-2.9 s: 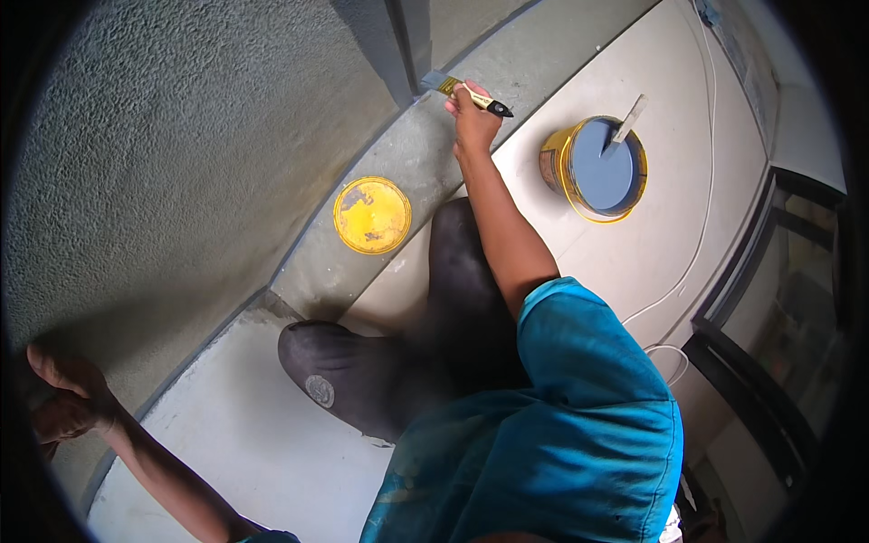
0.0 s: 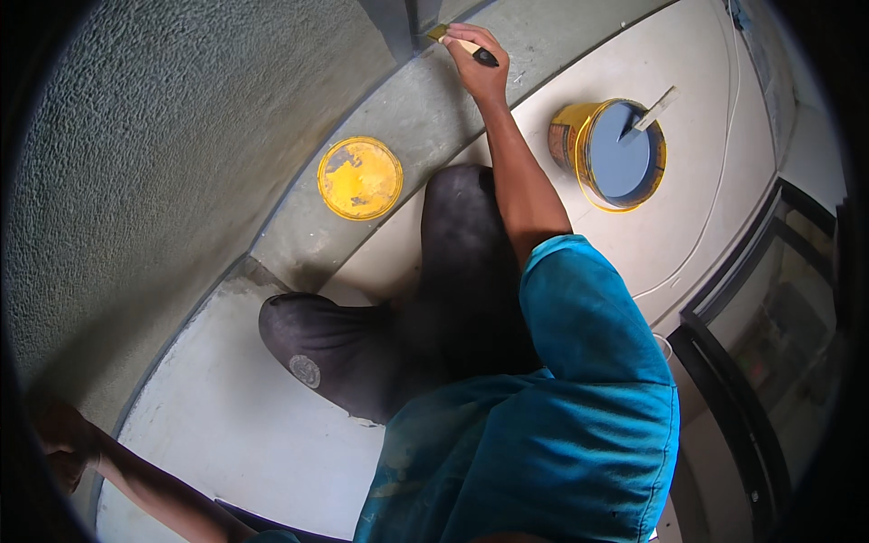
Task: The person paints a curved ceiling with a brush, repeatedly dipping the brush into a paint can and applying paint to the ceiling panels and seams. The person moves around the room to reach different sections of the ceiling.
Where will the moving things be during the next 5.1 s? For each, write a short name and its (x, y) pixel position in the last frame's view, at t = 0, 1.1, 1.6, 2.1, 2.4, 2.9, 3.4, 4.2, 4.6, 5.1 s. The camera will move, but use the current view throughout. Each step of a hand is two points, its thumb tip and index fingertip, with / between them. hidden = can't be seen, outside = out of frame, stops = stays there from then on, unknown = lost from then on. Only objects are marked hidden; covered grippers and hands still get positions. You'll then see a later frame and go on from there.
paintbrush with cream and black handle: (460, 45) (586, 35) (642, 152) (651, 179) (646, 165) hidden hidden hidden hidden hidden
right hand: (448, 43)/(452, 37) (598, 41)/(610, 40) (630, 141)/(645, 145) (653, 171)/(651, 170) (657, 160)/(642, 150) unknown

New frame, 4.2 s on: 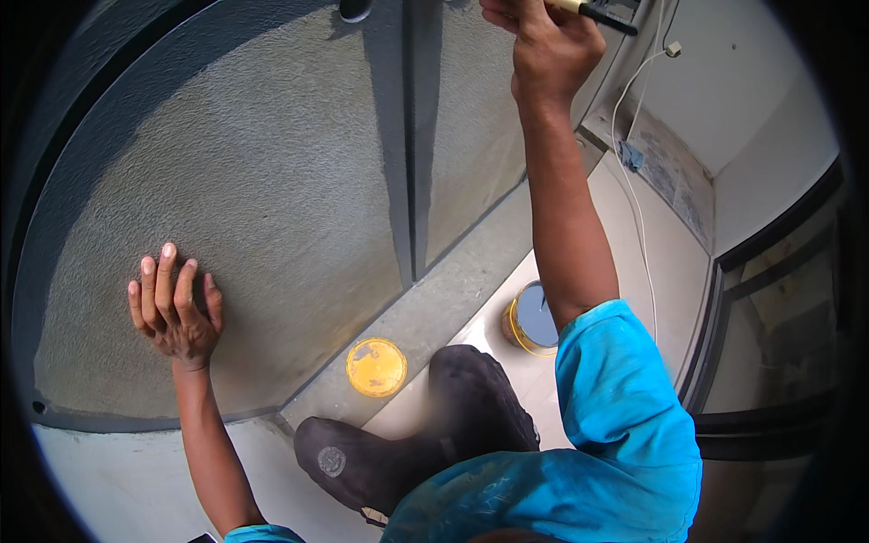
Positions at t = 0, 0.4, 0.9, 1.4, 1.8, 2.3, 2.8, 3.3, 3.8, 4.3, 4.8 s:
paintbrush with cream and black handle: (570, 4) (503, 25) (495, 66) outside outside outside outside outside outside outside outside
left hand: (203, 275)/(189, 259) (205, 272)/(193, 257) (205, 271)/(192, 258) (210, 268)/(200, 256) (212, 268)/(202, 255) (211, 268)/(204, 255) (214, 267)/(210, 255) (225, 263)/(217, 250) unknown
right hand: outside (490, 21)/(505, 14) (489, 67)/(500, 58) outside outside outside outside unknown

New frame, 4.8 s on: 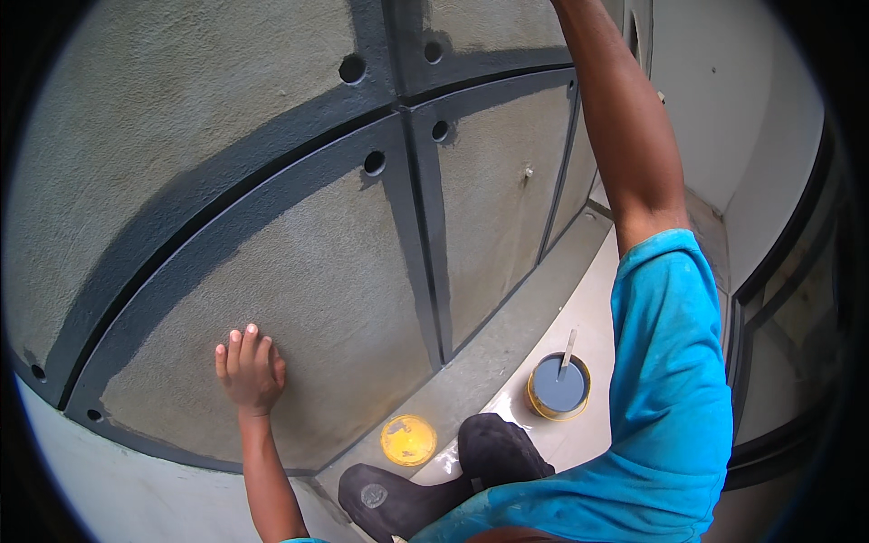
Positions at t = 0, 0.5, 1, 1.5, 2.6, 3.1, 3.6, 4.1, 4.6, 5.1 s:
paintbrush with cream and black handle: (485, 65) (457, 106) (488, 77) (490, 82) (495, 123) (581, 371) (562, 377) (585, 385) (515, 330) (470, 289)
left hand: (270, 350)/(264, 337) (267, 346)/(262, 336) (265, 346)/(259, 335) (266, 348)/(260, 337) (267, 343)/(260, 332) (232, 336)/(207, 333) (239, 339)/(212, 333) (243, 338)/(223, 326) (257, 343)/(243, 330) (257, 349)/(243, 337)
right hand: outside (450, 122)/(441, 107) (486, 74)/(486, 69) (494, 82)/(490, 73) (485, 133)/(487, 115) (578, 370)/(583, 368) (556, 380)/(567, 379) (584, 383)/(585, 383) (519, 330)/(518, 320) (468, 290)/(475, 280)

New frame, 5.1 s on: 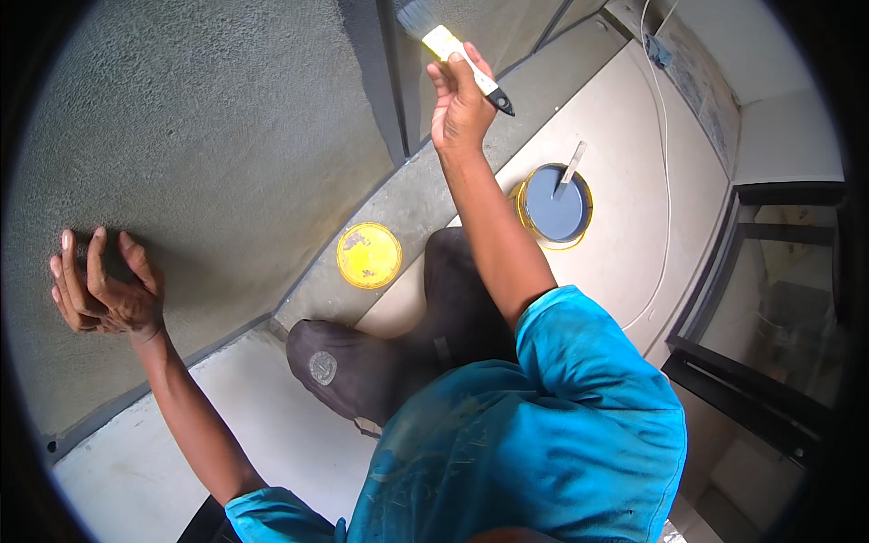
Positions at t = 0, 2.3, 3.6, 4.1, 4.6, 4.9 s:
paintbrush with cream and black handle: (459, 58) (434, 160) (469, 148) (565, 192) (581, 198) (573, 210)
left hand: (123, 229)/(97, 228) (90, 286)/(54, 288) unknown
right hand: (457, 57)/(467, 47) (430, 156)/(434, 153) (461, 143)/(466, 140) (558, 193)/(566, 191) (574, 197)/(579, 192) (571, 206)/(572, 206)

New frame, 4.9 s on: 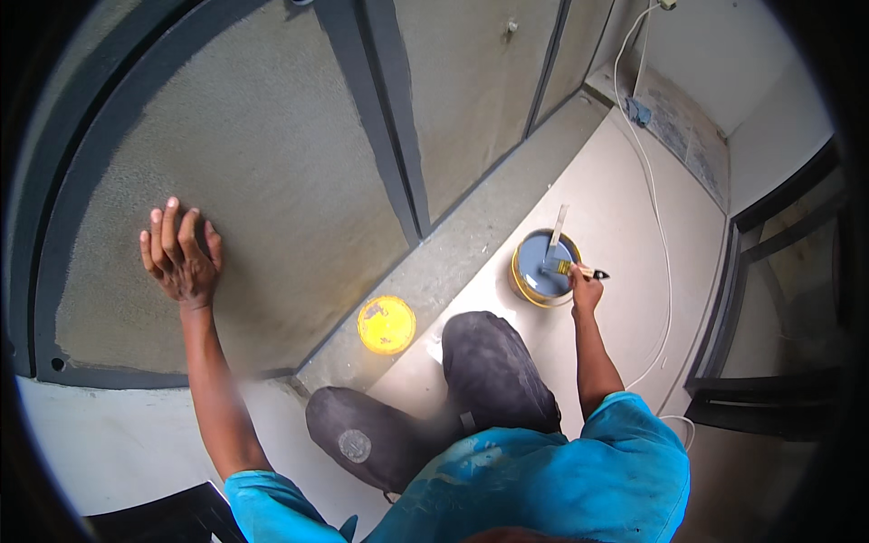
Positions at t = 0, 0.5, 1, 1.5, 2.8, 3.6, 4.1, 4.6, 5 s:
paintbrush with cream and black handle: (574, 270) (571, 93) hidden hidden hidden hidden hidden hidden hidden
left hand: (206, 222)/(194, 208) (233, 247)/(229, 228) (275, 291)/(246, 244) (471, 467)/(454, 462) (511, 465)/(505, 465) (503, 452)/(504, 448) (470, 450)/(471, 446) (469, 457)/(470, 453) (450, 433)/(453, 433)
right hand: (572, 266)/(574, 267) (583, 89)/(571, 83) unknown

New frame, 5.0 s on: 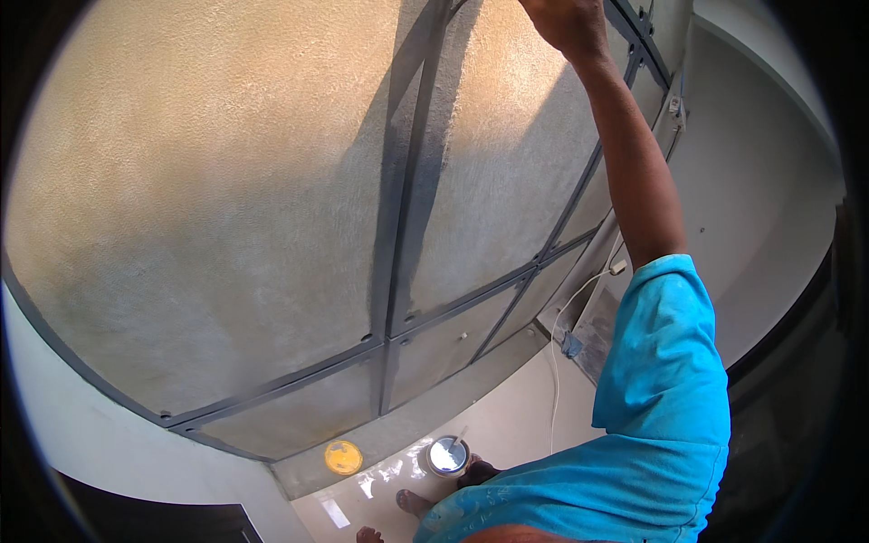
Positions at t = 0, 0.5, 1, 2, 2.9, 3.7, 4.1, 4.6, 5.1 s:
paintbrush with cream and black handle: (449, 221) (481, 171) (494, 124) (519, 25) (448, 227) (423, 311) (468, 377) (455, 448) (456, 452)
left hand: (370, 519)/(371, 520) (375, 519)/(378, 521) (390, 515)/(392, 518) (387, 522)/(385, 527) (386, 540)/(388, 540) outside outside outside outside
right hand: outside (467, 177)/(458, 165) outside (490, 30)/(492, 8) (441, 227)/(433, 219) (416, 317)/(411, 310) (462, 383)/(461, 377) (451, 452)/(451, 447) (454, 453)/(453, 449)

